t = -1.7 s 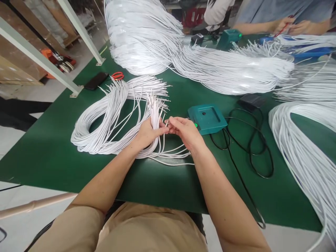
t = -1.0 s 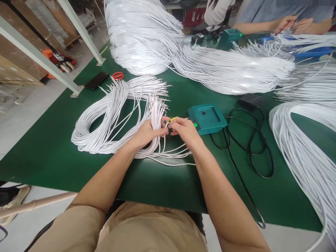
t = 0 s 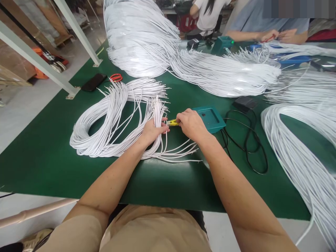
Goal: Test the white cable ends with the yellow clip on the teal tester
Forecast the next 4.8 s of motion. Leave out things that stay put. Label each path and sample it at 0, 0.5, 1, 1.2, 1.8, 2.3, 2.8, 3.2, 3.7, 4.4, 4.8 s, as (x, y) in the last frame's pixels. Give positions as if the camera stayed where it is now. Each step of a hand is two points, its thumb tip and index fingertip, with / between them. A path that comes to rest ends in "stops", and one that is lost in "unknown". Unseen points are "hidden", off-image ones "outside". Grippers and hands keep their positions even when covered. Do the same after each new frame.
left hand: (169, 127)/(167, 119) (168, 129)/(166, 122) (168, 128)/(165, 120) (170, 128)/(165, 117) (167, 127)/(166, 120) (168, 127)/(161, 122) (174, 132)/(165, 128) (174, 131)/(165, 127) (173, 131)/(165, 129) (172, 130)/(169, 119) (172, 129)/(172, 121)
right hand: (182, 122)/(178, 123) (182, 121)/(178, 122) (190, 115)/(193, 106) (169, 130)/(166, 132) (165, 140)/(167, 146) (167, 140)/(167, 144) (171, 123)/(172, 126) (174, 120)/(174, 127) (175, 119)/(175, 128) (175, 125)/(175, 128) (174, 124)/(171, 129)

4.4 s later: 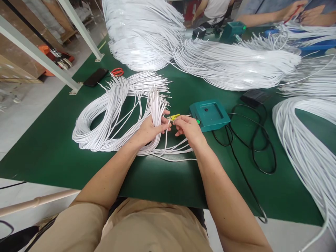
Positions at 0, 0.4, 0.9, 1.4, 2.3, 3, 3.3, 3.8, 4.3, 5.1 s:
left hand: (171, 125)/(169, 113) (171, 125)/(172, 116) (170, 123)/(165, 115) (168, 125)/(166, 117) (167, 123)/(164, 114) (171, 126)/(167, 123) (173, 129)/(167, 128) (173, 126)/(164, 123) (174, 130)/(170, 129) (175, 128)/(173, 118)
right hand: (175, 120)/(174, 123) (173, 119)/(171, 125) (181, 117)/(178, 119) (181, 116)/(179, 118) (154, 143)/(160, 146) (169, 120)/(172, 124) (169, 117)/(173, 118) (170, 117)/(171, 123) (172, 114)/(178, 127) (174, 124)/(174, 126)

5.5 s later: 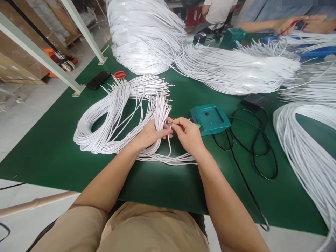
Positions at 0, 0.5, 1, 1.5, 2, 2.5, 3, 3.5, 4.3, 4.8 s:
left hand: (173, 131)/(173, 123) (170, 127)/(167, 119) (168, 128)/(167, 121) (168, 128)/(166, 121) (168, 126)/(165, 117) (171, 134)/(169, 127) (174, 133)/(167, 129) (175, 128)/(168, 128) (175, 131)/(169, 130) (175, 131)/(175, 121)
right hand: (173, 124)/(172, 129) (182, 121)/(180, 122) (182, 120)/(180, 121) (192, 115)/(195, 104) (157, 144)/(160, 147) (173, 121)/(173, 120) (170, 122)/(173, 124) (173, 120)/(172, 124) (177, 117)/(174, 125) (176, 125)/(175, 128)

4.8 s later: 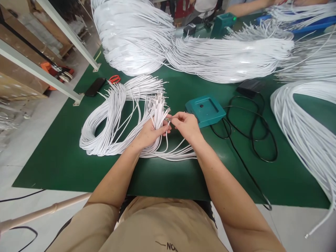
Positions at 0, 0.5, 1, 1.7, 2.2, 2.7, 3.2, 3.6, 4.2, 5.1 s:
left hand: (171, 126)/(170, 116) (167, 125)/(166, 116) (165, 124)/(163, 115) (166, 126)/(163, 117) (165, 124)/(162, 113) (167, 126)/(165, 119) (168, 128)/(161, 125) (169, 125)/(160, 124) (169, 124)/(163, 124) (168, 125)/(159, 125)
right hand: (173, 120)/(172, 123) (170, 119)/(169, 124) (176, 116)/(173, 116) (183, 107)/(187, 97) (161, 145)/(160, 147) (166, 188)/(169, 195) (164, 119)/(166, 121) (174, 109)/(170, 111) (169, 116)/(168, 118) (172, 111)/(168, 118)

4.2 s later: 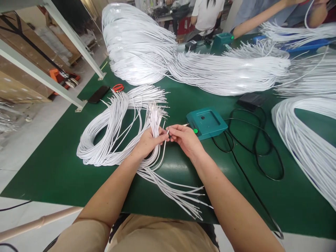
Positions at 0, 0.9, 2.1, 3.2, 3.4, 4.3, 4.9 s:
left hand: (170, 136)/(163, 135) (168, 137)/(159, 136) (168, 139)/(171, 128) (166, 136)/(165, 127) (166, 134)/(164, 126) (167, 134)/(165, 128) (165, 133)/(161, 125)
right hand: (169, 128)/(169, 130) (172, 123)/(169, 130) (169, 131)/(169, 133) (171, 130)/(170, 131) (178, 127)/(176, 128) (183, 120)/(183, 114) (159, 152)/(162, 155)

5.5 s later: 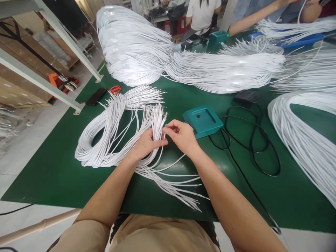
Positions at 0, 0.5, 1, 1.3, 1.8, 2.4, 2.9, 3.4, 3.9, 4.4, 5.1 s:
left hand: (167, 141)/(163, 134) (165, 135)/(160, 134) (171, 138)/(164, 137) (166, 137)/(160, 134) (166, 137)/(166, 126) (164, 134)/(163, 127) (163, 134)/(162, 126) (162, 134)/(162, 125) (163, 134)/(162, 125) (163, 133)/(161, 126) (163, 135)/(162, 128)
right hand: (164, 129)/(166, 130) (164, 128)/(164, 131) (164, 124)/(166, 134) (165, 125)/(166, 133) (168, 132)/(168, 134) (168, 131)/(168, 133) (177, 127)/(173, 126) (166, 129)/(158, 127) (163, 128)/(162, 131) (178, 127)/(174, 128) (184, 119)/(184, 109)

